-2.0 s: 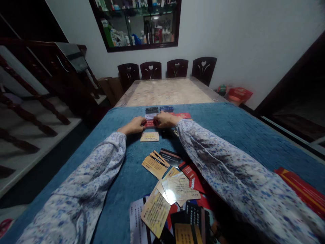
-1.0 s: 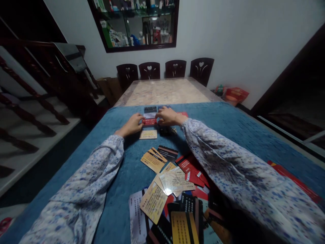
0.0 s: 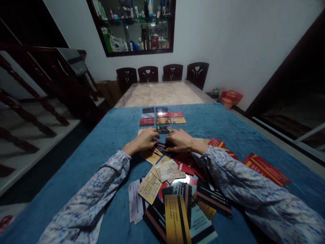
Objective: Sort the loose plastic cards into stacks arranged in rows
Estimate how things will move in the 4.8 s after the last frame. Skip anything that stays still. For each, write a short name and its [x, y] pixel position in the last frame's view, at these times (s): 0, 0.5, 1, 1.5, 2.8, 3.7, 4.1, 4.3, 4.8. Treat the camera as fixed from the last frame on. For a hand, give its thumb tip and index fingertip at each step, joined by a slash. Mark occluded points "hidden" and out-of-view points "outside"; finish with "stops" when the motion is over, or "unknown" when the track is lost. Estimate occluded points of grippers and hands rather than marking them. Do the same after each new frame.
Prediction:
black card with white text: [161, 147] [163, 147] [163, 146] [163, 143] [165, 140] [166, 135] [168, 132] [168, 134] [164, 134]
left hand: [156, 141]/[159, 141] [157, 146]/[160, 146] [159, 145]/[161, 144] [157, 139]/[160, 139] [161, 147]/[162, 139] [159, 139]/[158, 144] [159, 138]/[160, 140] stops
right hand: [167, 150]/[167, 145] [166, 153]/[167, 148] [167, 151]/[167, 147] [170, 140]/[167, 141] [175, 147]/[168, 137] [174, 133]/[171, 133] [172, 129]/[169, 128] [169, 131]/[167, 130] [169, 136]/[166, 134]

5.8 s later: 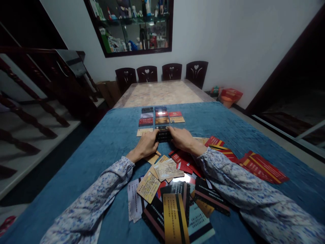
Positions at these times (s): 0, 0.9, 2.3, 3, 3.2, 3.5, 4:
black card with white text: [164, 135] [163, 131] [148, 109] stops
left hand: [156, 143]/[160, 134] [155, 138]/[158, 128] [143, 113]/[145, 110] stops
right hand: [174, 139]/[169, 132] [174, 134]/[168, 128] [155, 112]/[153, 108] [153, 112]/[152, 109] unknown

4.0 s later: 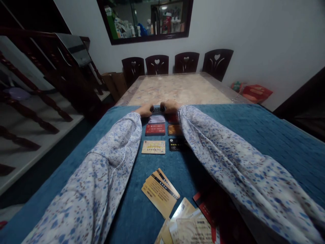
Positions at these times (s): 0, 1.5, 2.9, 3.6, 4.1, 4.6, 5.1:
gold card with black stripe: [159, 194] [159, 194] [159, 191] [157, 187] [157, 184] [156, 178] [159, 175]
left hand: [149, 115]/[154, 112] [144, 121]/[151, 117] [149, 192]/[161, 180] [151, 195]/[154, 189] [146, 191]/[148, 189] [141, 181]/[149, 181] [143, 179]/[150, 175]
right hand: [165, 113]/[161, 109] [171, 118]/[170, 119] [161, 201]/[167, 183] [160, 204]/[167, 185] [166, 189]/[164, 183] [172, 180]/[166, 177] [171, 177]/[169, 177]

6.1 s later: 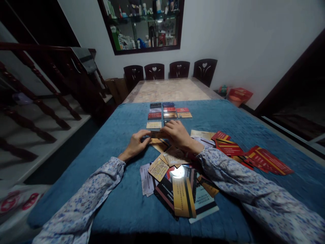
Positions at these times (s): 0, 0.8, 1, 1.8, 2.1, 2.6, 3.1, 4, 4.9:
gold card with black stripe: [158, 135] [161, 135] [160, 134] [162, 132] [163, 127] [174, 118] [185, 111] stops
left hand: [150, 138]/[153, 135] [152, 137]/[157, 133] [152, 137]/[157, 133] [153, 137]/[157, 128] [155, 135]/[159, 125] [166, 125]/[170, 116] [178, 116]/[179, 113] [177, 119]/[178, 118] [178, 118]/[180, 118]
right hand: [164, 134]/[161, 132] [166, 134]/[163, 131] [168, 133]/[165, 130] [170, 132]/[165, 127] [171, 128]/[168, 124] [180, 120]/[178, 117] [190, 115]/[189, 113] [189, 118]/[187, 116] [189, 117]/[187, 117]

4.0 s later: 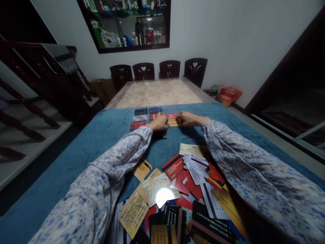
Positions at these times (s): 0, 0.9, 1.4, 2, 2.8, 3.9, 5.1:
gold card with black stripe: [142, 169] [142, 169] [142, 169] [142, 169] [138, 166] [136, 165] [139, 157]
left hand: [166, 128]/[166, 126] [167, 127]/[169, 127] [159, 128]/[164, 127] [139, 149]/[146, 143] [131, 167]/[139, 161] [131, 172]/[136, 171] [127, 161]/[132, 158]
right hand: [179, 126]/[177, 123] [179, 125]/[177, 125] [178, 125]/[174, 120] [165, 134]/[164, 134] [139, 175]/[147, 164] [147, 167]/[149, 166] [148, 157]/[149, 156]

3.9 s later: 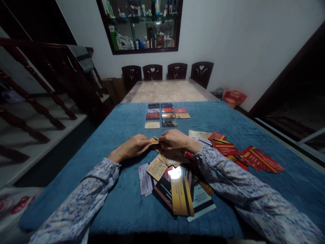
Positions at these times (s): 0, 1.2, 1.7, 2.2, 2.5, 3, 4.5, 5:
gold card with black stripe: [155, 141] [156, 136] [157, 136] [158, 136] [158, 137] [157, 136] [158, 129] [171, 117]
left hand: [151, 145]/[154, 147] [146, 140]/[150, 138] [149, 140]/[152, 139] [148, 139]/[152, 136] [151, 139]/[153, 136] [147, 138]/[152, 134] [152, 136]/[154, 125] [165, 124]/[168, 113]
right hand: [162, 144]/[163, 145] [162, 139]/[162, 138] [162, 135]/[160, 133] [158, 135]/[157, 135] [157, 137]/[157, 137] [161, 136]/[159, 135] [166, 130]/[160, 124] [177, 119]/[174, 113]

